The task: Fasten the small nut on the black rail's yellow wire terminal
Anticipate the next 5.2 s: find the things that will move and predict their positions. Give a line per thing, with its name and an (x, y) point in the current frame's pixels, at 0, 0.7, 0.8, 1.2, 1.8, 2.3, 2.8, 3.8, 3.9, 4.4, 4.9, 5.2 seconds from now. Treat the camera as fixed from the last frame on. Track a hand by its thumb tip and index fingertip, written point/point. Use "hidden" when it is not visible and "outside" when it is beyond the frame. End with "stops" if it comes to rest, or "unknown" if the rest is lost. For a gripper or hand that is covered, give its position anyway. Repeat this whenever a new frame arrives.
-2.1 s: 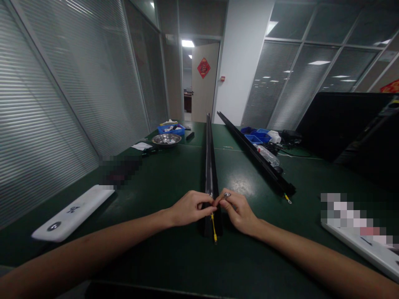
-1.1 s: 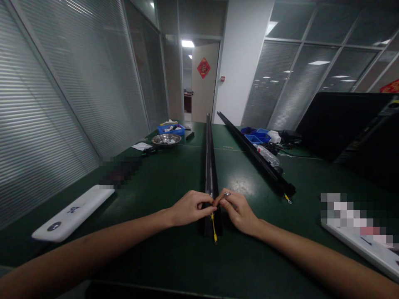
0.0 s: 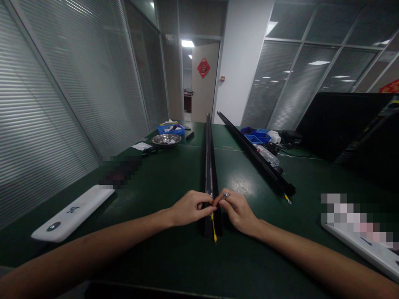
left hand: (160, 210)/(156, 214) (159, 209)/(156, 214) (160, 208)/(155, 214) (160, 209)/(156, 214) (160, 209)/(156, 214) (159, 209)/(156, 214) (159, 208)/(155, 213) (159, 210)/(156, 214) (158, 206)/(159, 208) (150, 189)/(155, 191) (155, 194)/(157, 200) (155, 205)/(160, 206)

